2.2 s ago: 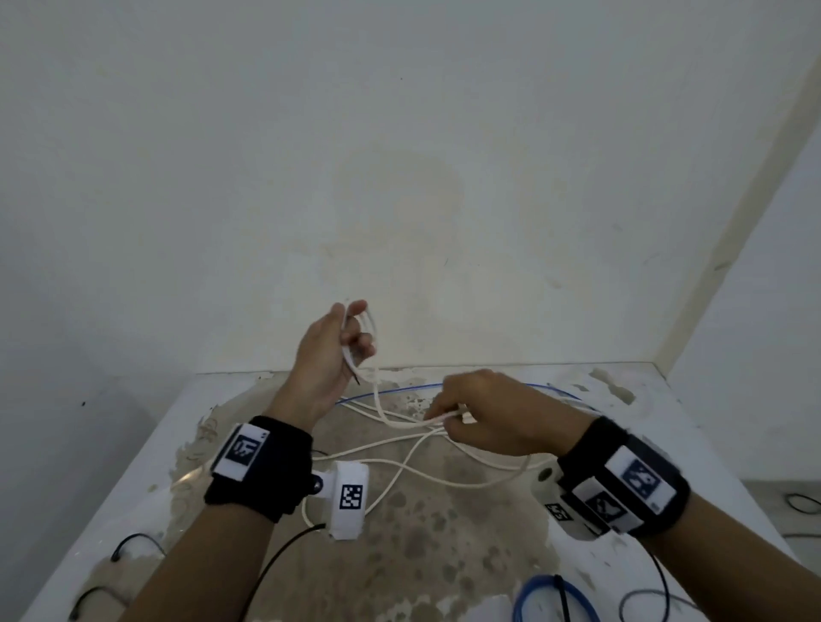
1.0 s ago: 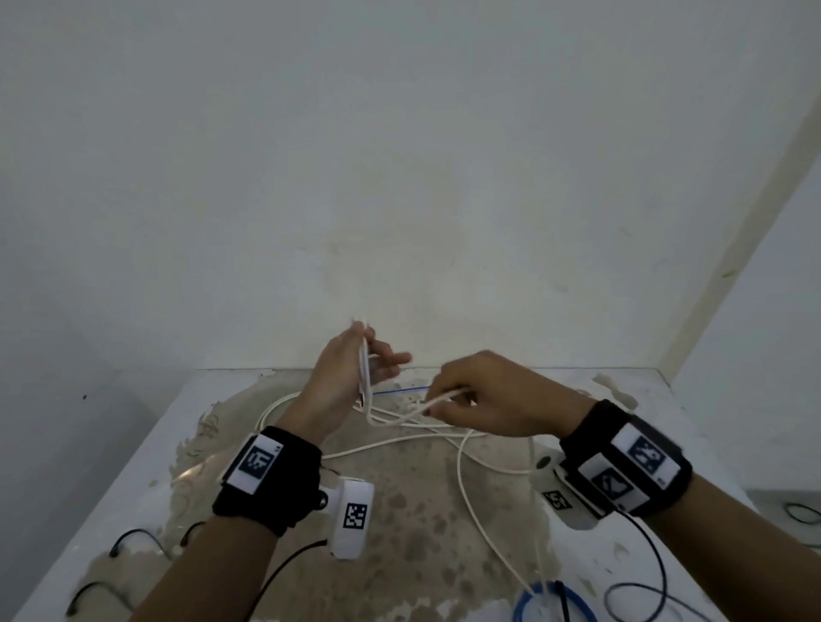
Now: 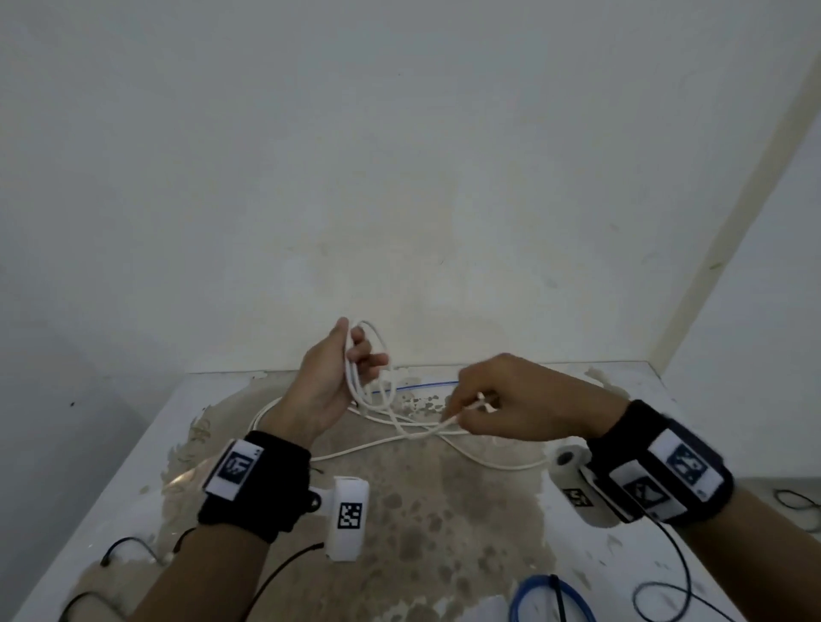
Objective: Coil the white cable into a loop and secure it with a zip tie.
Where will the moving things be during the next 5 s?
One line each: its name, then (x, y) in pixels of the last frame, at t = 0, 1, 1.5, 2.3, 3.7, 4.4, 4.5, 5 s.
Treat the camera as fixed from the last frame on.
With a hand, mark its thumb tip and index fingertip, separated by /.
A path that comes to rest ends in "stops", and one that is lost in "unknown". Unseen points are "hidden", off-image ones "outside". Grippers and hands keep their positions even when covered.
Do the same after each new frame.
white cable: (369, 375) (369, 349) (471, 415) (392, 398) (472, 459) (421, 493) (408, 491) (332, 514)
left hand: (338, 317)/(352, 335) (314, 300)/(329, 320) (447, 340)/(452, 378) (376, 334)/(381, 362) (451, 382)/(467, 408) (413, 423)/(429, 424) (400, 426)/(418, 424) (273, 484)/(284, 475)
right hand: (460, 415)/(449, 422) (519, 387)/(514, 402) (497, 331)/(484, 338) (451, 516)/(451, 521) (500, 403)/(486, 400) (443, 427)/(428, 438) (424, 421)/(405, 451) (344, 448)/(350, 485)

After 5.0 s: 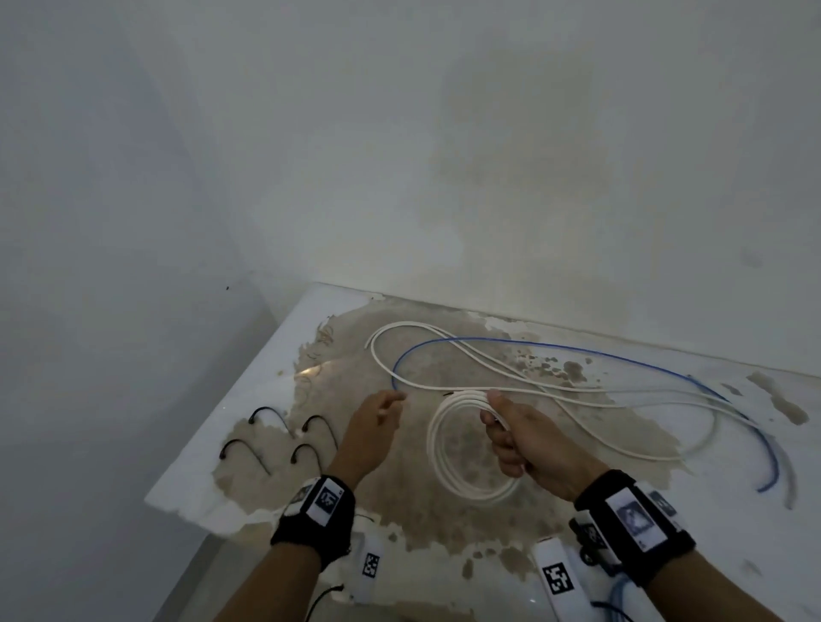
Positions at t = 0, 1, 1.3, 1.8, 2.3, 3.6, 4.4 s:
white cable: (472, 446) (466, 460) (491, 433) (531, 431) (549, 442) (571, 452) (572, 453)
black zip tie: (308, 448) (374, 457) (453, 453) (539, 418) (568, 412) (576, 402) (574, 404)
left hand: (406, 401)/(415, 396) (354, 459)/(349, 460) (443, 465)/(436, 485) (511, 453)/(503, 468) (546, 438)/(537, 465) (562, 410)/(575, 411) (563, 410)/(582, 404)
right hand: (491, 388)/(493, 425) (489, 415)/(483, 449) (512, 420)/(506, 450) (544, 449)/(544, 464) (575, 414)/(550, 407) (602, 420)/(590, 389) (594, 417)/(584, 392)

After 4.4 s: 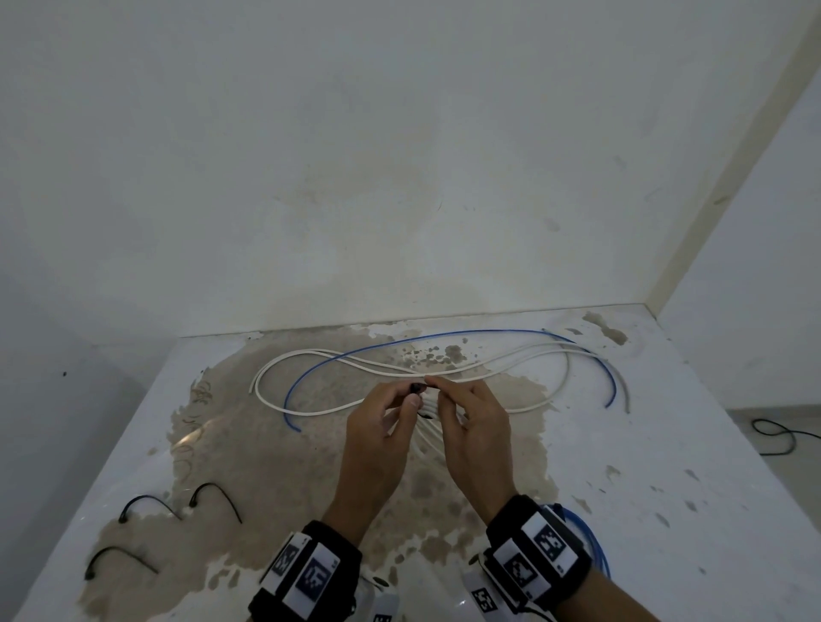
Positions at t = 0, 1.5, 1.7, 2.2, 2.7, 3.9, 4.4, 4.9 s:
white cable: (430, 433) (456, 470) (453, 478) (444, 481) (448, 460) (458, 485) (477, 489) (500, 498)
black zip tie: (421, 389) (452, 432) (448, 440) (448, 410) (454, 380) (470, 393) (499, 406) (522, 414)
left hand: (412, 398)/(424, 387) (445, 410)/(452, 406) (439, 415)/(445, 413) (439, 395)/(442, 370) (442, 407)/(447, 378) (467, 406)/(465, 425) (498, 416)/(492, 430) (509, 415)/(500, 430)
right hand: (444, 394)/(432, 374) (465, 414)/(450, 410) (457, 414)/(440, 414) (459, 411)/(438, 412) (478, 394)/(461, 398) (474, 382)/(476, 395) (503, 394)/(510, 408) (529, 446)/(527, 460)

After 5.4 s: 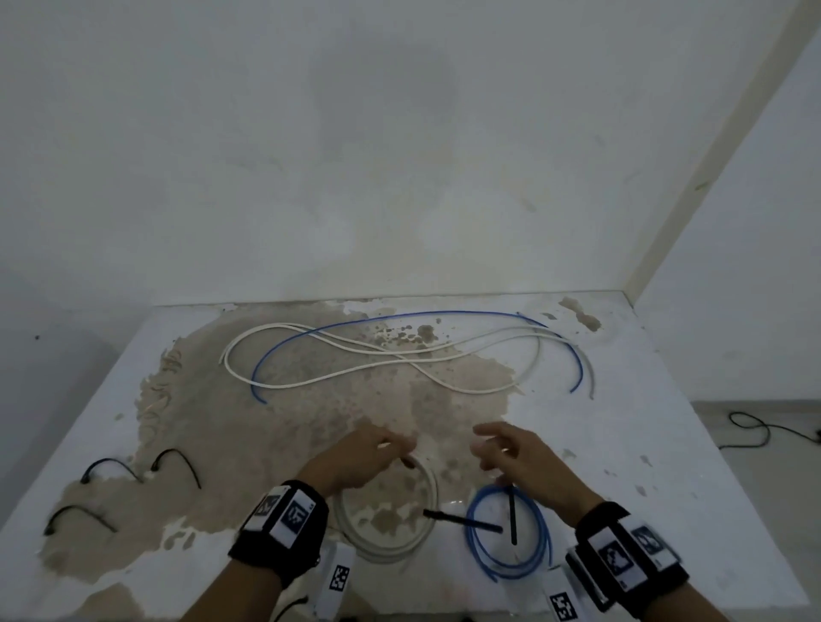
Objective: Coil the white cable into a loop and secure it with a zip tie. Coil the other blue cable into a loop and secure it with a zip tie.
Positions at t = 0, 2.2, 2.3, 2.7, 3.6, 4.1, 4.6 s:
white cable: (387, 505) (397, 488) stops
blue cable: (423, 313) hidden hidden (356, 261) (370, 321) (341, 274) (334, 283)

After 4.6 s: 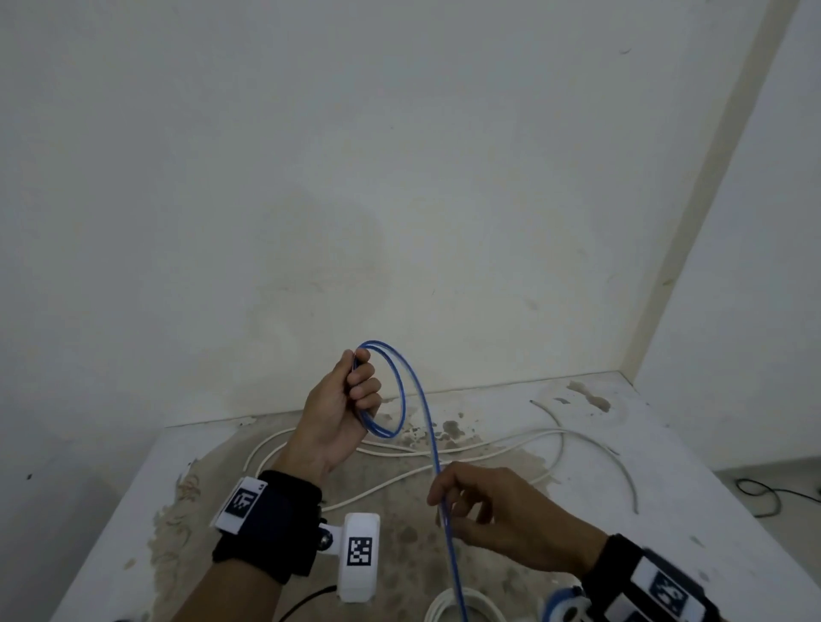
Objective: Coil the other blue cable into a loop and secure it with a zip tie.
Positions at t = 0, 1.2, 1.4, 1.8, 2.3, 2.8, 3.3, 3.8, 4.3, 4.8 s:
blue cable: (391, 391) (455, 468) (452, 437) (465, 424) (449, 418) (459, 424) (444, 491) (484, 459) (493, 471) (490, 483)
left hand: (349, 352)/(366, 358) (447, 407)/(467, 438) (422, 378)/(435, 406) (423, 398)/(446, 414) (407, 384)/(420, 403) (414, 391)/(420, 422) (436, 415)/(447, 445) (446, 421)/(464, 442) (435, 397)/(468, 424) (463, 428)/(494, 443)
right hand: (455, 510)/(435, 505) (473, 406)/(473, 405) (481, 421)/(459, 428) (499, 410)/(486, 412) (474, 420)/(454, 431) (497, 404)/(469, 410) (472, 434)/(471, 389) (493, 411)/(476, 426) (495, 421)/(476, 432) (491, 420)/(497, 429)

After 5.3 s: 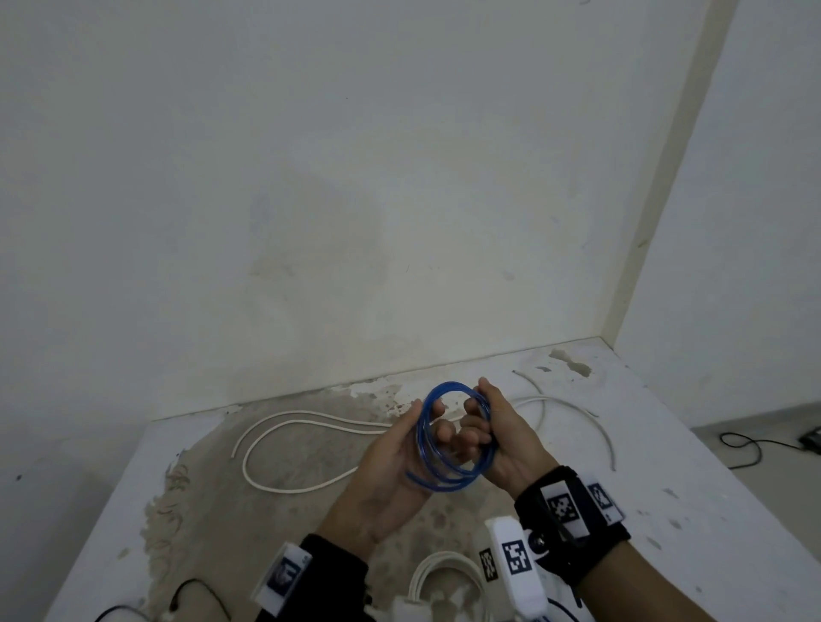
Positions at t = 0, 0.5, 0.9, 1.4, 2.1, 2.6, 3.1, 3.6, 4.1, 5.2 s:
blue cable: (455, 436) (422, 423) (404, 413) (420, 447) (412, 439) (346, 463) (372, 460) (367, 478) (361, 488) (302, 592)
left hand: (419, 402)/(451, 413) (392, 389)/(406, 393) (368, 384)/(391, 384) (396, 413)/(406, 419) (367, 402)/(385, 402) (318, 423)/(330, 427) (330, 420)/(358, 424) (335, 412)/(371, 412) (334, 427)/(357, 434) (282, 516)/(298, 536)
right hand: (479, 380)/(478, 404) (471, 408)/(463, 393) (481, 417)/(464, 396) (520, 410)/(504, 403) (457, 499)/(453, 491) (346, 518)/(364, 515) (398, 429)/(384, 426) (385, 420)/(362, 421) (357, 437)/(353, 426) (310, 525)/(315, 552)

